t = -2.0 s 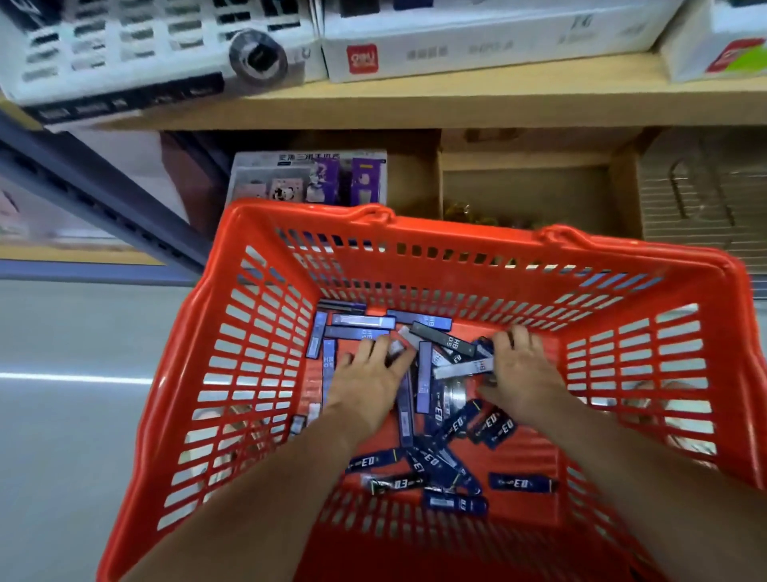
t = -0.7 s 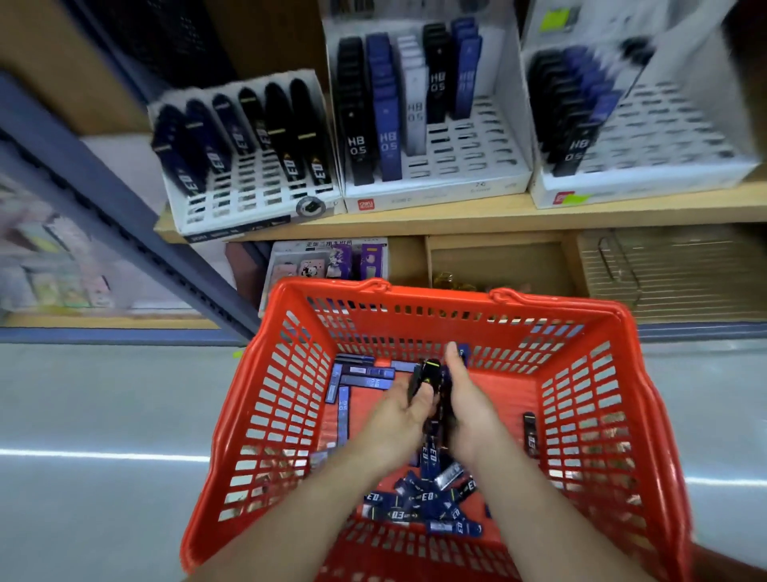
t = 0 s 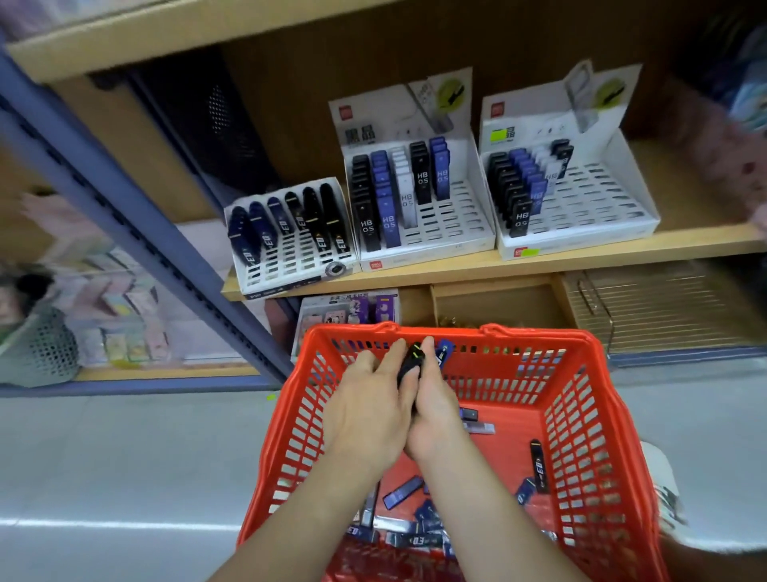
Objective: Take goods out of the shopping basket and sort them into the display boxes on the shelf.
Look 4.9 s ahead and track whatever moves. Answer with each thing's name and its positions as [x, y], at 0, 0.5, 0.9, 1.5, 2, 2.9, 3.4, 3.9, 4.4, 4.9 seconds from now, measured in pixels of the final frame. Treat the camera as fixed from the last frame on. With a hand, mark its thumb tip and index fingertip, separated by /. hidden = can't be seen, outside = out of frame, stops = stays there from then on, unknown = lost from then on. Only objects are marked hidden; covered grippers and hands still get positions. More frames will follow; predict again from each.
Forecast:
bunch of black and blue pencil lead cases: [422, 366] [400, 297] [383, 229] [402, 242] [417, 244] [406, 242] [401, 214] [377, 227] [445, 240] [422, 241]
black 2B pencil lead case: hidden [313, 238] [312, 197] [300, 226] [306, 224] [316, 211] [312, 197] hidden hidden hidden
black 2B pencil lead case: hidden hidden hidden hidden hidden hidden [373, 240] [351, 219] [291, 223] [322, 232]
left hand: [414, 359]/[403, 322] [334, 233]/[343, 242] [356, 235]/[372, 168] [281, 193]/[286, 189] [297, 213]/[300, 202] [332, 213]/[327, 222] [396, 247]/[359, 255] [342, 193]/[348, 208] [263, 200]/[268, 195] [311, 222]/[317, 214]
right hand: [419, 337]/[388, 358] [368, 230]/[370, 254] [325, 213]/[341, 194] [351, 223]/[364, 221] [384, 205]/[391, 212] [406, 181]/[395, 203] [385, 173]/[380, 193] [321, 226]/[337, 227] [429, 194]/[431, 203] [420, 200]/[409, 205]

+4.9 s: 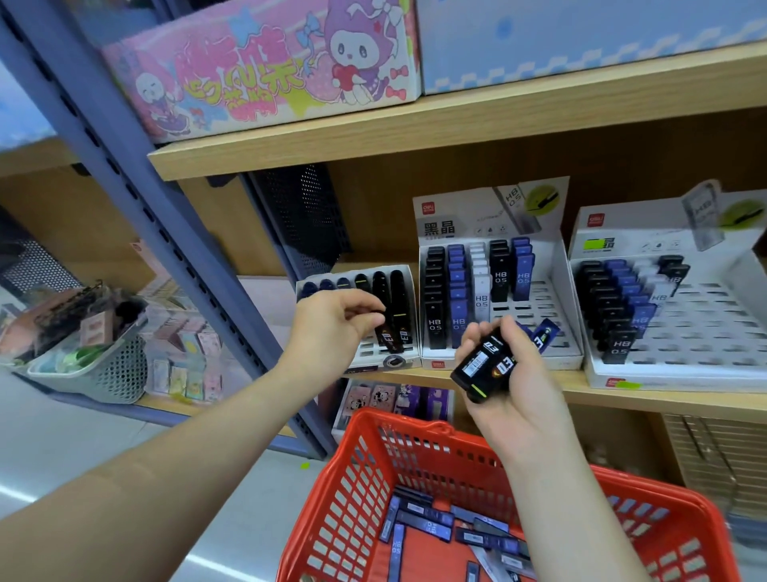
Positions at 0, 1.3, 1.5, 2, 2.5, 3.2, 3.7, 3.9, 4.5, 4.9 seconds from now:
bunch of black and blue pencil lead cases: [497, 360] [487, 361] [485, 358] [501, 356] [471, 361] [504, 361] [487, 364] [478, 363] [472, 373] [478, 365]
black 2B pencil lead case: hidden [472, 361] [463, 368] [428, 328] [410, 331] [375, 329] [383, 331] stops
blue 2B pencil lead case: hidden hidden hidden hidden hidden hidden hidden [466, 342] [445, 355] [435, 339]
left hand: [377, 316]/[385, 311] [450, 332]/[462, 308] [455, 359]/[470, 326] [414, 304]/[392, 300] [397, 299]/[405, 294] [370, 319]/[375, 308] [382, 326]/[382, 315] [380, 325]/[380, 317] [371, 326]/[376, 321] [409, 308]/[413, 329]
right hand: [499, 313]/[486, 319] [464, 312]/[446, 314] [452, 317]/[434, 317] [459, 322]/[459, 330] [418, 349]/[428, 340] [481, 319]/[474, 314] [468, 318]/[456, 320] [455, 322]/[448, 323] [436, 337]/[442, 340] [448, 324]/[468, 334]

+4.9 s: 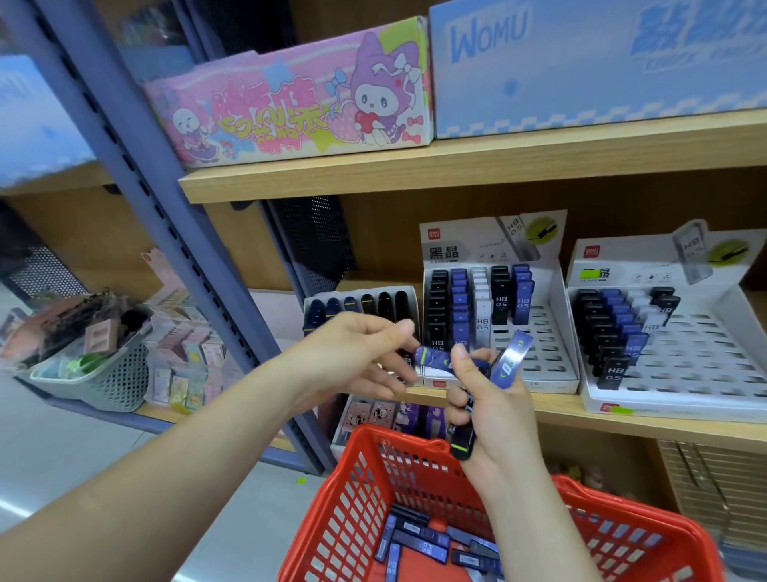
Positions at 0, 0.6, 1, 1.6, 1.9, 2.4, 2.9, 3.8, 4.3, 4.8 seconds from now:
bunch of black and blue pencil lead cases: [479, 386] [486, 383] [484, 384] [426, 370] [407, 346] [420, 363] [416, 369] [408, 380] [410, 387] [445, 349]
blue 2B pencil lead case: [439, 360] [435, 357] [437, 354] [363, 357] [301, 316] [323, 319] [346, 318] [351, 317] hidden hidden
blue 2B pencil lead case: [511, 360] [492, 360] [493, 361] [427, 346] [407, 307] [427, 325] [421, 334] [405, 341] [402, 337] [401, 328]
left hand: [415, 330]/[418, 350] [371, 332]/[383, 320] [389, 335]/[388, 332] [361, 326]/[367, 334] [276, 297]/[287, 296] [324, 302]/[326, 293] [343, 301]/[351, 296] [351, 310]/[350, 305] [412, 301]/[416, 308] [393, 325]/[387, 332]
right hand: [452, 346]/[470, 357] [449, 370]/[450, 366] [447, 369]/[448, 365] [377, 366]/[386, 364] [380, 337]/[377, 321] [404, 340]/[394, 328] [398, 357]/[390, 342] [387, 371]/[383, 356] [382, 360]/[381, 349] [406, 316]/[402, 315]

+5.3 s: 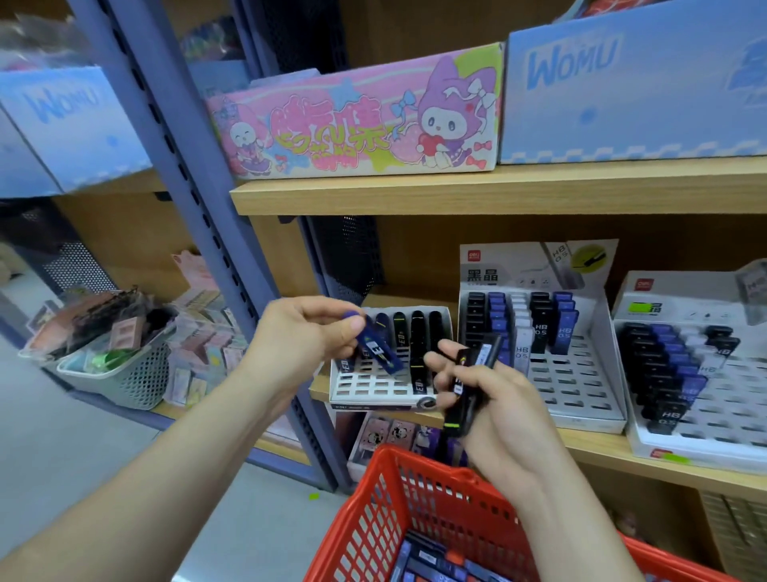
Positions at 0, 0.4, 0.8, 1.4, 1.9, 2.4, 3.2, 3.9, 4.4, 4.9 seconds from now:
bunch of black and blue pencil lead cases: [471, 384] [480, 394] [473, 399] [479, 404] [473, 409] [483, 409] [467, 409] hidden hidden hidden
blue 2B pencil lead case: [376, 346] [346, 339] [372, 327] [396, 332] [402, 338] [402, 334] stops
black 2B pencil lead case: hidden hidden [465, 388] [471, 395] [464, 400] [475, 400] [449, 401] [435, 363] [384, 369] [384, 372]
black HB 0.5 pencil lead case: [482, 366] [492, 377] [482, 393] [487, 406] [482, 411] [493, 410] [478, 412] [496, 398] [459, 426] [466, 414]
left hand: [360, 322]/[362, 317] [333, 308]/[334, 301] [361, 305]/[368, 296] [398, 321]/[403, 313] [396, 323]/[405, 313] [389, 318]/[396, 313] [379, 322]/[386, 318] [411, 350]/[408, 362] [363, 335]/[370, 341] [370, 335]/[371, 335]
right hand: [442, 366]/[432, 343] [466, 355]/[445, 352] [461, 367]/[434, 361] [465, 376]/[438, 368] [458, 381]/[430, 377] [466, 378]/[436, 374] [448, 374]/[432, 369] [446, 368]/[452, 362] [416, 388]/[420, 401] [427, 398]/[426, 389]

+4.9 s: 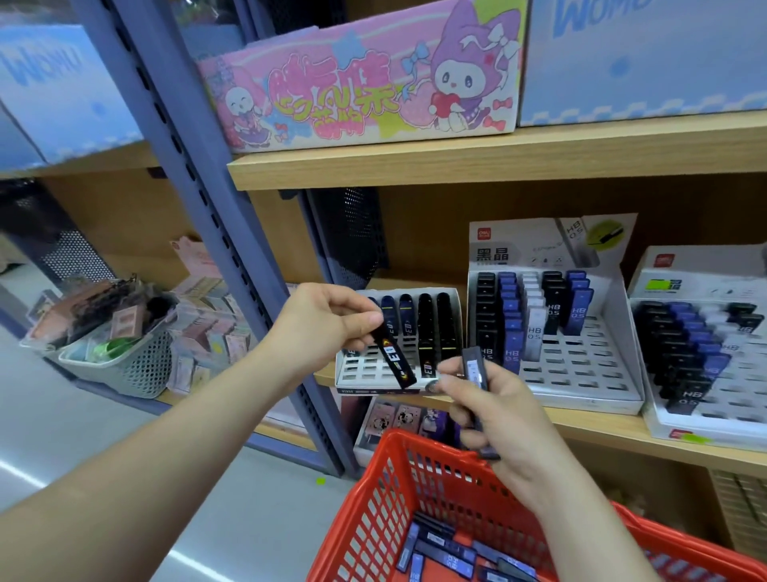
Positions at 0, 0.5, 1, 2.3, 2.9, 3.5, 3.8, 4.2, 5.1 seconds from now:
black 2B pencil lead case: [393, 354] [441, 352] [447, 361] [412, 389] [419, 375] [423, 349] [423, 340] [394, 292] [412, 314]
black HB 0.5 pencil lead case: [479, 396] [485, 377] [489, 382] [448, 391] [456, 385] [461, 373] [464, 368] [465, 368] [470, 371]
left hand: [377, 316]/[378, 316] [403, 294]/[408, 285] [411, 302]/[413, 290] [376, 312]/[373, 299] [377, 317]/[376, 306] [400, 307]/[411, 304] [408, 316]/[411, 308] [377, 276]/[381, 268] [403, 298]/[411, 289]
right hand: [438, 380]/[437, 372] [447, 370]/[447, 375] [453, 382]/[454, 385] [431, 392]/[426, 364] [435, 383]/[430, 379] [436, 363]/[433, 365] [440, 355]/[435, 364] [452, 362]/[438, 360] [462, 354]/[445, 353]

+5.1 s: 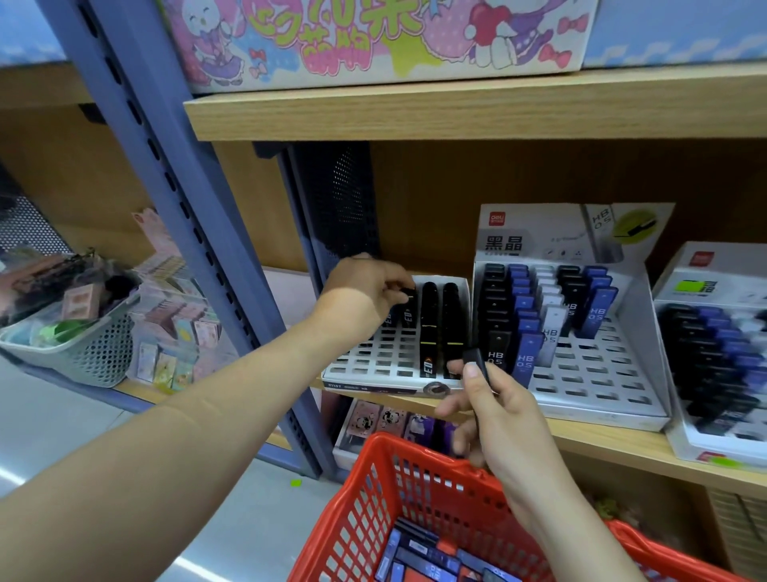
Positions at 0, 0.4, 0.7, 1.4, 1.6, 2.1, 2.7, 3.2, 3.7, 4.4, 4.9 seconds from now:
black HB 0.5 pencil lead case: [476, 378] [496, 397] [497, 373] [450, 384] [456, 396] [577, 306] [572, 322] stops
left hand: [400, 289]/[408, 279] [404, 289]/[410, 280] [426, 280]/[430, 291] [427, 347]/[438, 313] [448, 349]/[455, 339] [561, 269]/[577, 253] [587, 299]/[588, 288] [619, 299]/[633, 290] outside outside outside/[455, 580]
right hand: [470, 359]/[448, 356] [486, 351]/[448, 358] [503, 338]/[482, 324] [478, 420]/[473, 401] [471, 434]/[481, 431] [607, 441]/[602, 381] [619, 432]/[603, 377] [652, 435]/[624, 392] outside outside outside

